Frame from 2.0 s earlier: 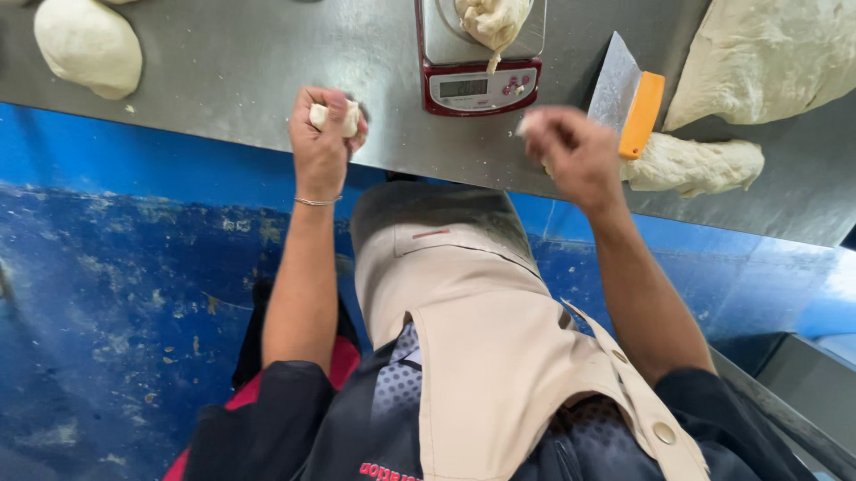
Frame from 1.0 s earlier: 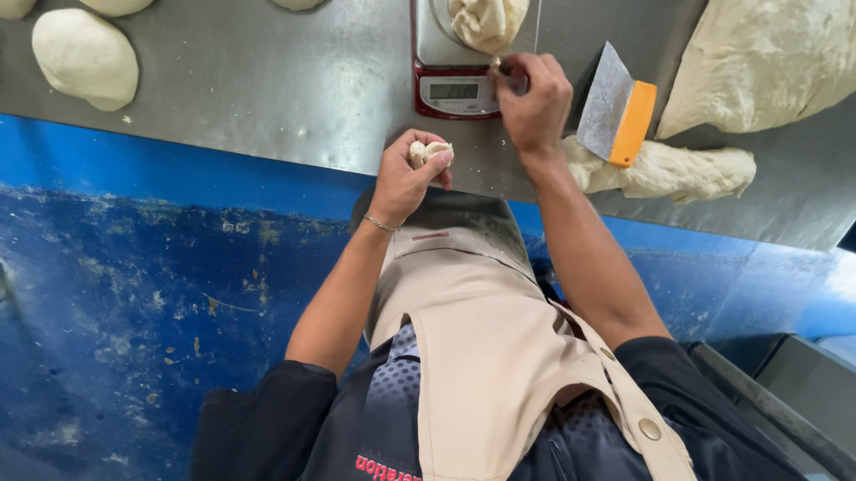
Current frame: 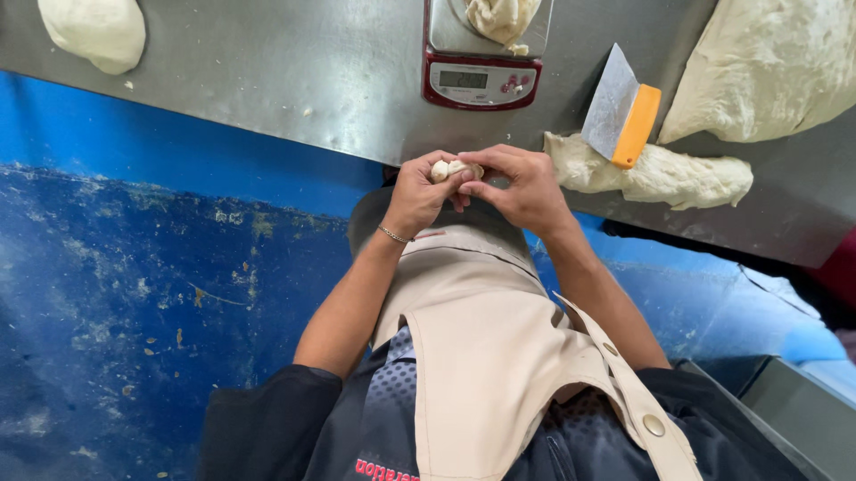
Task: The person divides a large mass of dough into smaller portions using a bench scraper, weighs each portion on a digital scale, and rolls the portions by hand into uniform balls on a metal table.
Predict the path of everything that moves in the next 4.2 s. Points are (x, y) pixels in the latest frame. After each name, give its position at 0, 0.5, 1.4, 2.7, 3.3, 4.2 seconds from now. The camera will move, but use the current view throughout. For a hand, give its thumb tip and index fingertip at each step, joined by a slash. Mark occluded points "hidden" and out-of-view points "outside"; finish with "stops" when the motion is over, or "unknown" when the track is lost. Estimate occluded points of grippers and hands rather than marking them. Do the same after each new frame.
bench scraper with orange handle: (621, 111) (621, 111) (621, 111) (621, 111) (621, 111) (666, 62)
dough portion: (502, 16) (502, 16) (502, 16) hidden (744, 35) (771, 103)
small dough scrap: (453, 170) (312, 112) (402, 153) (594, 185) (620, 131) (682, 6)
left hand: (464, 170)/(467, 166) (325, 105)/(328, 99) (427, 138)/(433, 130) (576, 180)/(595, 161) (644, 77)/(643, 35) (664, 127)/(673, 67)
right hand: (470, 183)/(469, 151) (500, 184)/(498, 181) (523, 149)/(517, 142) unknown

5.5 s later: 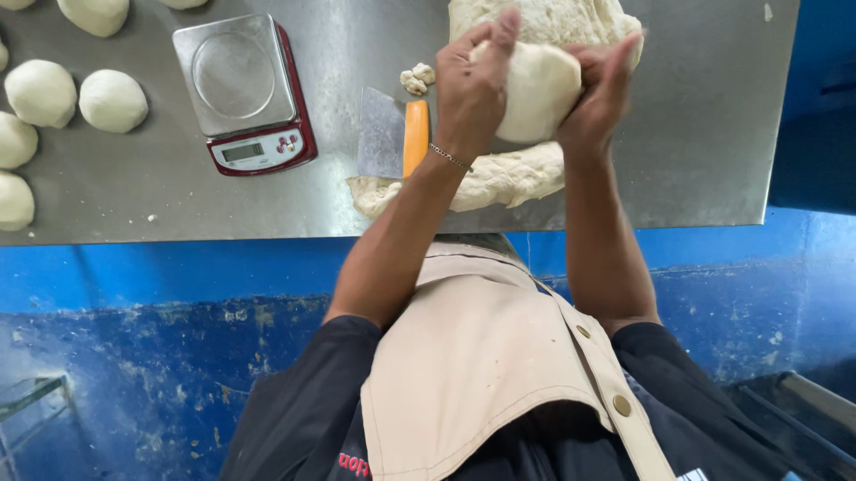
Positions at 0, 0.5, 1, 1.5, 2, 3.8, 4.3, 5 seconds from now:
bench scraper with orange handle: (395, 136) (395, 136) (395, 136) (395, 136) (395, 136) (556, 198) (557, 145) (611, 42)
dough portion: (532, 91) (558, 84) (595, 60) (586, 106) (534, 88) hidden hidden hidden
long dough strip: (479, 182) (479, 182) (479, 182) (479, 182) (479, 182) (479, 182) (479, 182) (536, 148)
left hand: (503, 22)/(519, 43) (584, 52)/(564, 8) (608, 53)/outside (584, 47)/(580, 60) (515, 1)/(515, 23) (27, 29)/(61, 30) (459, 224)/(465, 215) (534, 190)/(529, 119)
right hand: (639, 55)/(575, 52) (617, 54)/(584, 44) (659, 27)/(621, 53) (655, 64)/(613, 63) (637, 71)/(586, 49) (559, 166)/(595, 161) (517, 101)/(540, 108) (493, 57)/(501, 51)

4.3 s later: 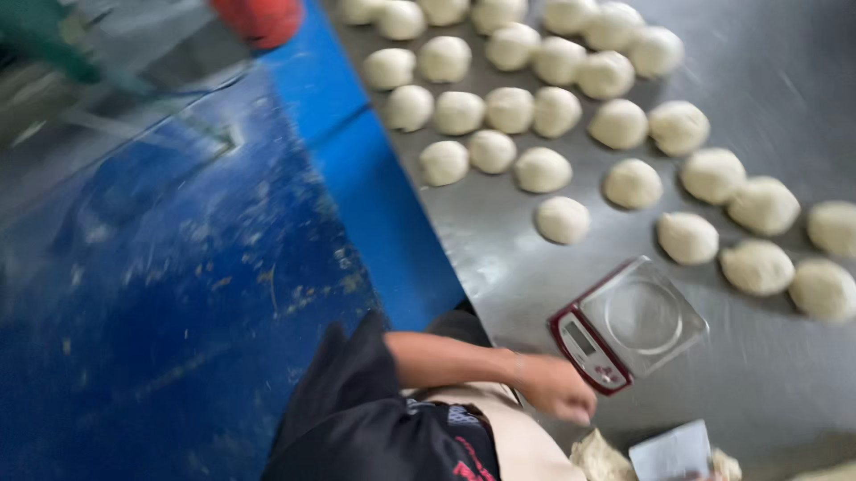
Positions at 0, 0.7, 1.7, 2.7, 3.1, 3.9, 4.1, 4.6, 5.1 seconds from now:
bench scraper with orange handle: (671, 454) (791, 467) (692, 357) (688, 451) (679, 369) (631, 355) (624, 360) (617, 367) (624, 351)
small dough scrap: (724, 465) (724, 465) (724, 465) (724, 465) (724, 465) (724, 465) (724, 465) (767, 315) (666, 256)
long dough strip: (602, 461) (670, 446) (732, 392) (689, 414) (703, 378) (691, 369) stops
dough portion: hidden hidden hidden (641, 224) (641, 224) (674, 231) (657, 213) stops
left hand: (581, 422)/(584, 418) (618, 450)/(677, 419) (623, 349)/(671, 337) (636, 372)/(652, 376) (611, 320)/(636, 323) (662, 263)/(684, 231) (661, 270)/(672, 251) (706, 335)/(707, 329) (598, 269)/(616, 253)
right hand: (677, 395)/(679, 414) (698, 358)/(701, 357) (670, 368)/(706, 370) (677, 454)/(711, 474) (659, 376)/(694, 383) (614, 364)/(642, 367) (613, 364)/(637, 365) (611, 375)/(635, 377) (615, 357)/(641, 357)

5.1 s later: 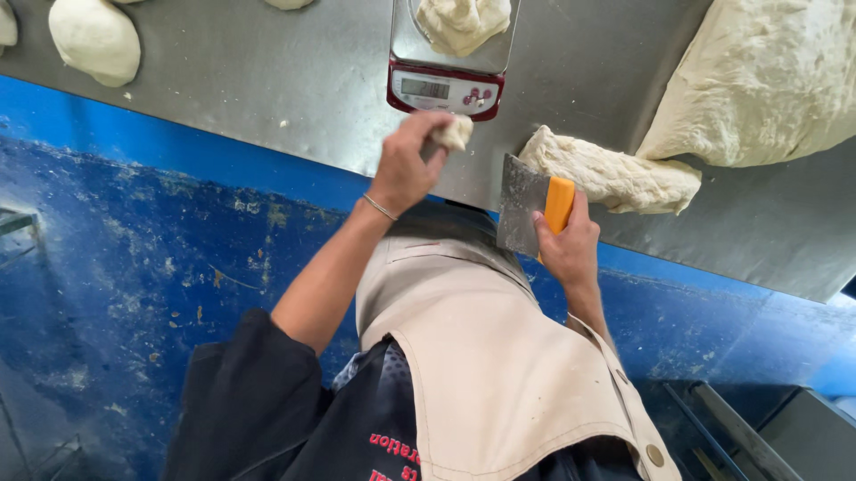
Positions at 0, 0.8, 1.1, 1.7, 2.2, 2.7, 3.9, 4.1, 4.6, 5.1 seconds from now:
bench scraper with orange handle: (535, 207) (431, 33) (446, 92) (511, 135) (511, 119) (469, 14) (593, 121) (609, 115) (611, 96) (611, 96)
small dough scrap: (453, 131) hidden hidden (492, 148) stops
dough portion: (461, 21) (483, 14) (472, 33) (377, 1) outside outside outside outside outside outside
left hand: (449, 146)/(450, 117) (433, 37)/(424, 35) (425, 47)/(422, 37) (364, 16)/outside (466, 54)/(467, 39) (466, 216)/(470, 209) (489, 151)/(506, 134) (491, 109)/(509, 76) outside outside
right hand: (536, 211)/(563, 191) (468, 69)/(490, 17) (477, 123)/(494, 86) (525, 147)/(557, 131) (533, 136)/(558, 112) (524, 31)/(514, 11) (593, 134)/(635, 116) (606, 145)/(643, 134) (581, 102)/(562, 91) (760, 9)/(691, 1)

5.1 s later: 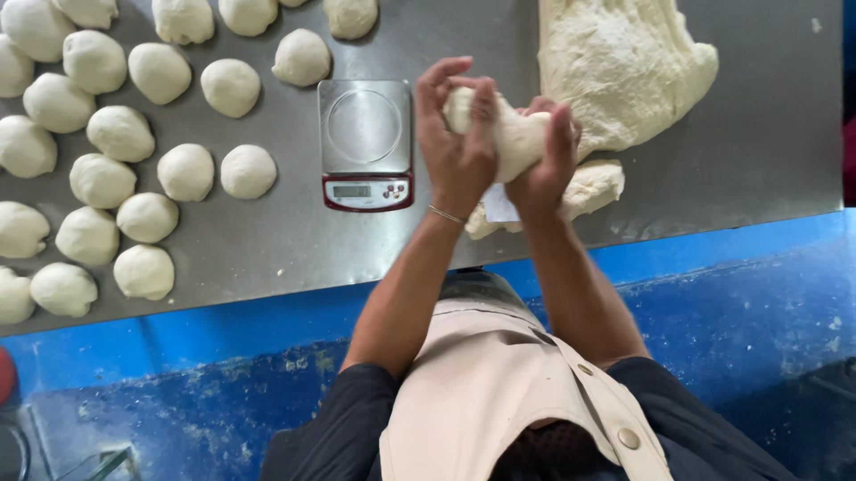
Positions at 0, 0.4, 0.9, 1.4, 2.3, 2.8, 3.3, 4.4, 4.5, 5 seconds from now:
bench scraper with orange handle: (500, 204) (500, 204) (500, 204) (500, 204) (500, 204) (500, 204) (558, 227) (554, 255) (555, 250) (557, 217)
long dough strip: (578, 191) (578, 191) (578, 191) (578, 191) (578, 191) (578, 191) (578, 191) (566, 226) (567, 223) (607, 228)
dough portion: (503, 134) (538, 126) (559, 128) (539, 117) (396, 162) (280, 78) hidden hidden hidden hidden
left hand: (481, 84)/(465, 72) (481, 108)/(503, 100) (527, 85)/(533, 94) (495, 67)/(489, 62) (362, 132)/(391, 132) (290, 54)/(290, 49) unknown
right hand: (571, 106)/(531, 112) (600, 95)/(565, 103) (628, 103)/(575, 91) (615, 104)/(565, 85) (446, 109)/(415, 120) (517, 114)/(521, 110) (575, 223)/(591, 216) (555, 261)/(575, 250) (557, 260)/(577, 248) (555, 233)/(575, 214)

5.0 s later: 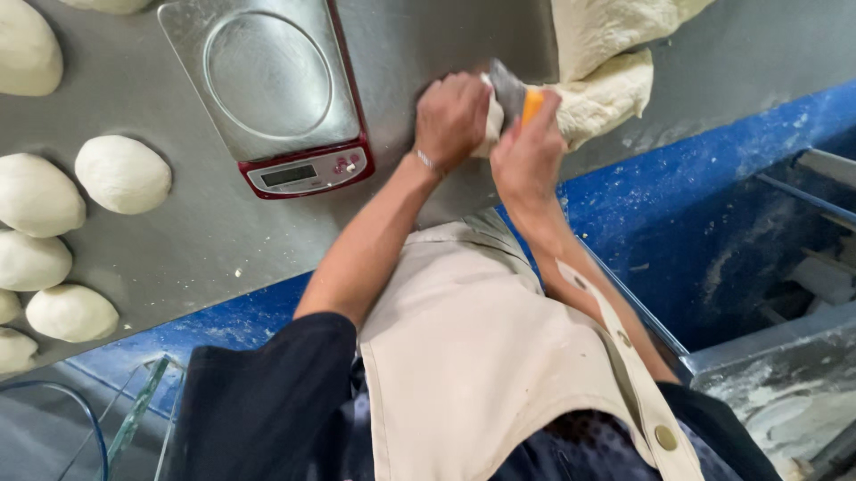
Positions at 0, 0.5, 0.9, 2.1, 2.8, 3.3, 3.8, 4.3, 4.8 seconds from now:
bench scraper with orange handle: (516, 96) (508, 129) (538, 140) (547, 116) (445, 112) (445, 127) (394, 131) (452, 152) (464, 155)
long dough strip: (586, 102) (593, 87) (511, 83) (525, 59) (523, 73) (486, 75) (495, 84) stops
dough portion: (487, 118) (252, 55) (255, 76) stops
left hand: (485, 84)/(479, 88) (221, 30)/outside (465, 84)/(477, 65) unknown
right hand: (516, 114)/(543, 83) (524, 113)/(558, 83) (558, 128)/(590, 106) (563, 104)/(597, 87) (462, 109)/(477, 71) (467, 97)/(487, 68) (414, 112)/(419, 78) (476, 137)/(497, 111) (487, 124)/(509, 99)

